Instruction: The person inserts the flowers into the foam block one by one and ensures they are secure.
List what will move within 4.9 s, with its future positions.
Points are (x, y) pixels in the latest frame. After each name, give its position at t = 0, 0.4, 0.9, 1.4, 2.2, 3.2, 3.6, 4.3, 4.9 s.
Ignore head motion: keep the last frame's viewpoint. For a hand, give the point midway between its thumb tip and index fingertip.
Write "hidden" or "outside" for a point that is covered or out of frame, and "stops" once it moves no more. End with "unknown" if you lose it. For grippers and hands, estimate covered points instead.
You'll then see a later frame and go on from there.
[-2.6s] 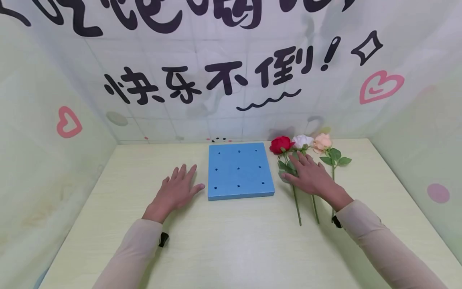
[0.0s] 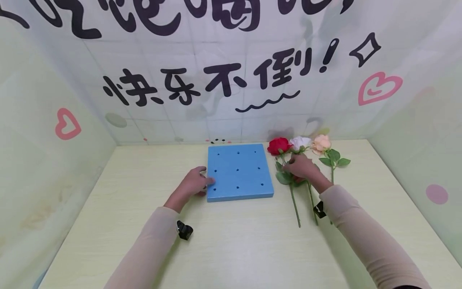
red rose: (289, 173) (289, 173) (289, 175) (289, 174) (293, 164) (293, 147) (292, 137) (286, 124) (274, 116)
right hand: (278, 169) (278, 169) (280, 172) (282, 171) (284, 160) (284, 142) (283, 134) (277, 124) (265, 118)

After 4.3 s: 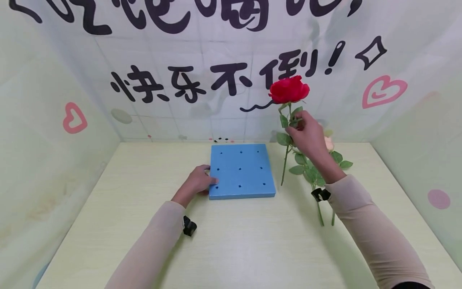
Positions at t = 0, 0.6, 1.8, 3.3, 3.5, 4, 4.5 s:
red rose: (290, 124) (279, 116) (250, 106) (221, 107) (219, 108) stops
right hand: (281, 124) (270, 117) (242, 108) (214, 109) (212, 110) (210, 112) (210, 115)

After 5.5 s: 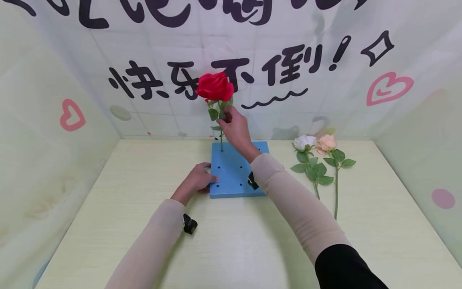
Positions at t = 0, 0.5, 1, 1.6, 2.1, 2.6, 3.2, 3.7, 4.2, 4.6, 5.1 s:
red rose: (219, 111) (218, 110) (217, 110) (218, 110) (216, 111) (194, 122) stops
right hand: (211, 117) (210, 115) (209, 115) (214, 109) (215, 106) (220, 102) (225, 100) (231, 101) (251, 106) (270, 113) (285, 124)

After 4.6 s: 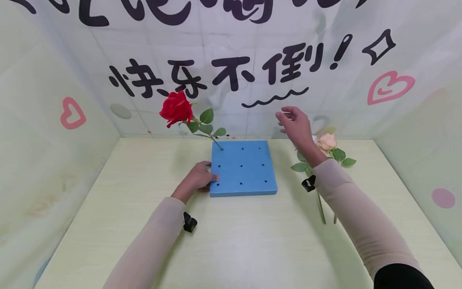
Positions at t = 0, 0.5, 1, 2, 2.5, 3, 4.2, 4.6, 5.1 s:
white rose: (312, 170) (312, 170) (312, 170) (312, 170) (312, 170) (312, 170) (313, 169) (315, 166) (317, 160)
right hand: (270, 111) (286, 123) (295, 132) (305, 151) (306, 156) (303, 159) (301, 161) (303, 157) (304, 149)

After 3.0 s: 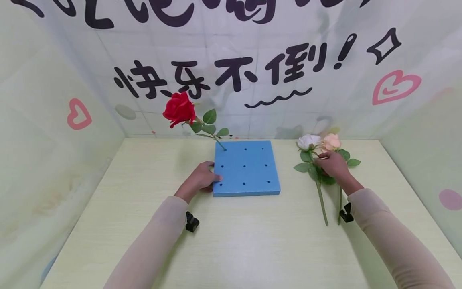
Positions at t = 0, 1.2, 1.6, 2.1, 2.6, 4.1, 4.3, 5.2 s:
white rose: (316, 169) (316, 169) (318, 166) (320, 160) (318, 155) (297, 135) (294, 131) (281, 112)
right hand: (307, 160) (304, 162) (307, 158) (307, 150) (306, 146) (289, 129) (287, 126) (276, 109)

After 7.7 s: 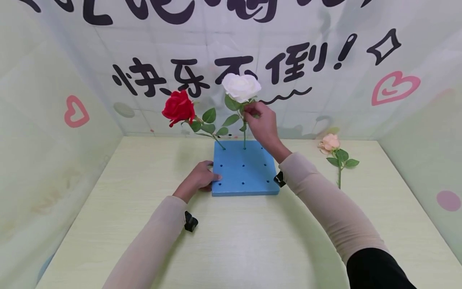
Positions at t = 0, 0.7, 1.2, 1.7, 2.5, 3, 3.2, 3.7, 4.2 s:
white rose: (243, 110) (242, 113) (238, 114) (238, 113) (239, 114) (236, 114) stops
right hand: (235, 111) (234, 114) (231, 115) (231, 115) (232, 116) (229, 117) (230, 117) (229, 118) (243, 112)

